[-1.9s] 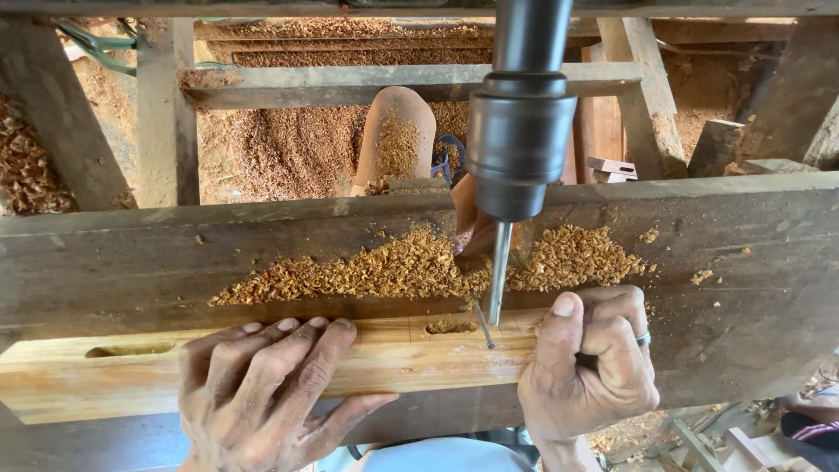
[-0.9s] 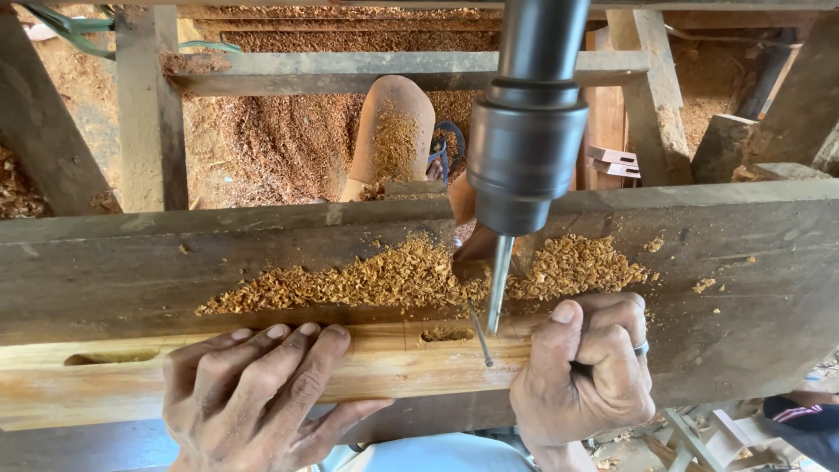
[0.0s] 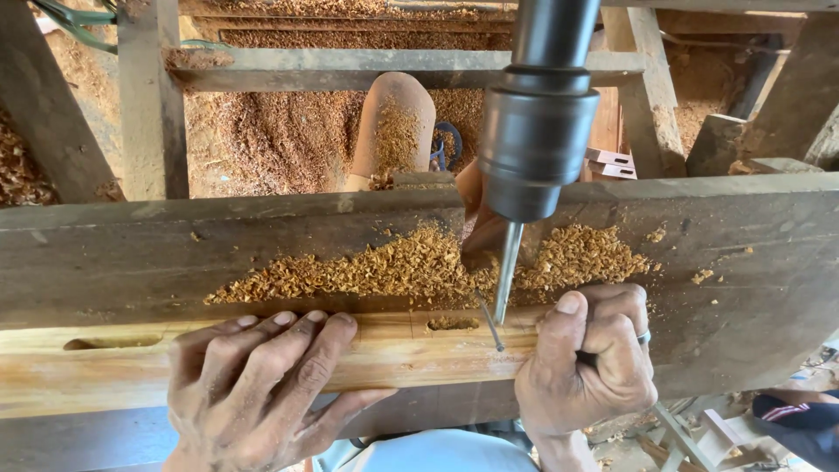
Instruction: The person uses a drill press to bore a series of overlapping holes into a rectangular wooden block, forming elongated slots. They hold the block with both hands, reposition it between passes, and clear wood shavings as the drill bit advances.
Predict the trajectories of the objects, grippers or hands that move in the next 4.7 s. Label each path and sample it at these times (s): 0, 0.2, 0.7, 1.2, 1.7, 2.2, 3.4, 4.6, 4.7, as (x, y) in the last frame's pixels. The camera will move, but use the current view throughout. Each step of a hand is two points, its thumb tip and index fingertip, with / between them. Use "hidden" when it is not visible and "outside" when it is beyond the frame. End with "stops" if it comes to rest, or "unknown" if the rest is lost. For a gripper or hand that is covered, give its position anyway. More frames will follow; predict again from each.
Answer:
light wooden block with slots: (357, 354) (357, 351) (357, 346) (358, 340) (362, 340) (358, 371) (361, 347) (365, 341) (364, 339)
left hand: (377, 386)/(340, 320) (377, 382)/(340, 316) (376, 382)/(340, 316) (380, 376)/(342, 315) (381, 369)/(343, 311) (381, 399)/(345, 330) (384, 381)/(347, 318) (387, 374)/(350, 314) (385, 373)/(349, 312)
right hand: (574, 291)/(567, 348) (572, 290)/(565, 346) (571, 285)/(568, 344) (574, 274)/(568, 333) (582, 266)/(579, 330) (576, 301)/(571, 360) (574, 285)/(564, 343) (579, 277)/(568, 335) (579, 275)/(570, 335)

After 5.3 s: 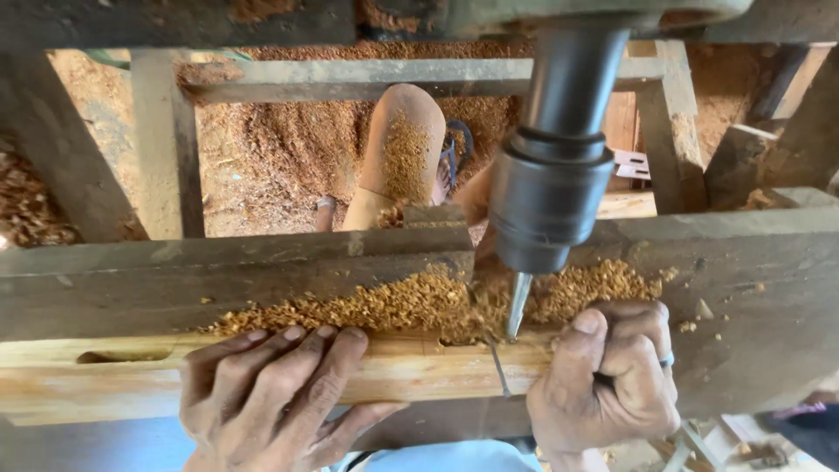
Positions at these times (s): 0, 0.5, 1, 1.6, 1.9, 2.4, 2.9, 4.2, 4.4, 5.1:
right hand: (590, 309)/(578, 365) (585, 328)/(574, 383) (586, 314)/(574, 368) (588, 315)/(577, 368) (587, 313)/(575, 367) (587, 304)/(575, 359) (592, 298)/(579, 352) (597, 310)/(589, 372) (601, 312)/(590, 370) (596, 330)/(582, 381)

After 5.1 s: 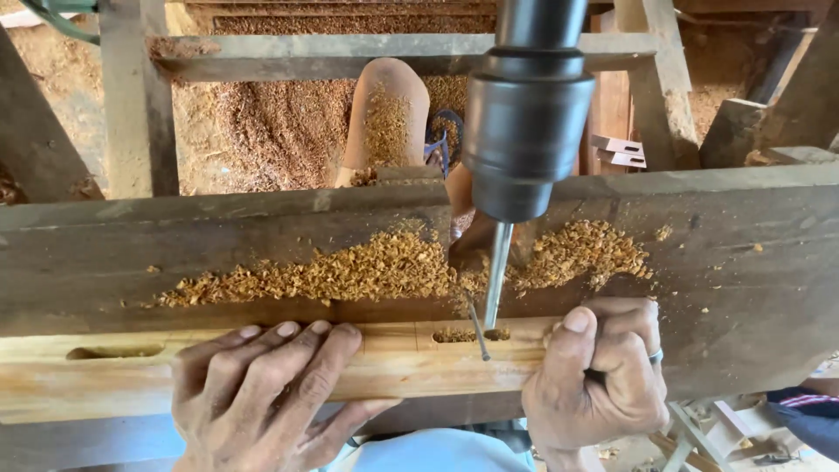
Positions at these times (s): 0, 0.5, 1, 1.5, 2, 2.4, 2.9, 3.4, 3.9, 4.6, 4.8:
light wooden block with slots: (362, 363) (360, 360) (362, 357) (359, 356) (358, 357) (355, 354) (351, 356) (352, 351) (366, 353) (387, 357) (383, 360)
left hand: (378, 399)/(342, 330) (381, 397)/(341, 329) (379, 393)/(342, 326) (375, 392)/(341, 325) (379, 389)/(343, 321) (371, 394)/(337, 325) (377, 383)/(335, 322) (379, 383)/(336, 320) (395, 384)/(348, 318) (406, 381)/(369, 318) (402, 380)/(362, 324)
right hand: (583, 301)/(571, 357) (583, 296)/(570, 352) (585, 294)/(574, 354) (582, 294)/(571, 352) (587, 281)/(575, 343) (578, 287)/(569, 348) (578, 283)/(570, 346) (579, 276)/(574, 340) (604, 276)/(590, 337) (571, 368)/(616, 306) (565, 369)/(611, 310)

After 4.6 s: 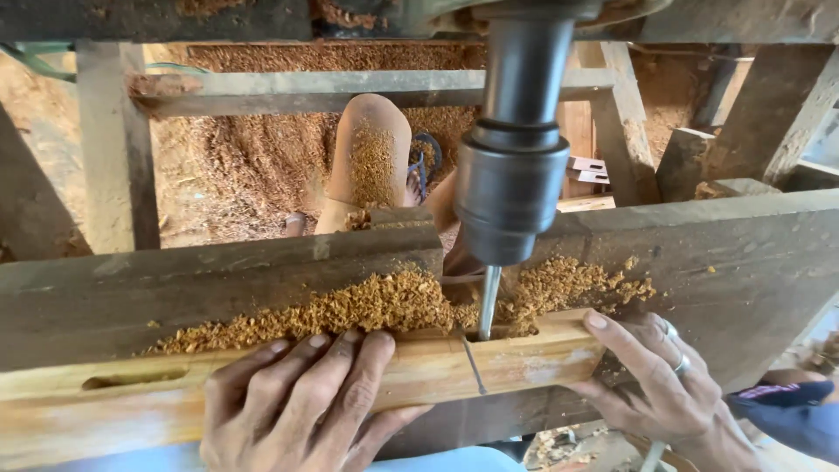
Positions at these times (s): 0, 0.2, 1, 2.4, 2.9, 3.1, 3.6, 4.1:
light wooden block with slots: (392, 374) (389, 376) (372, 372) (360, 365) (357, 368) (375, 367) (372, 363) (360, 363)
left hand: (414, 396)/(376, 338) (409, 396)/(369, 343) (396, 403)/(355, 346) (389, 386)/(343, 331) (385, 395)/(343, 335) (402, 397)/(357, 331) (402, 386)/(357, 327) (386, 385)/(343, 329)
right hand: (565, 373)/(606, 314) (560, 374)/(602, 318) (548, 367)/(589, 314) (530, 360)/(565, 312) (531, 361)/(567, 316) (537, 359)/(576, 311) (543, 357)/(575, 312) (524, 355)/(563, 308)

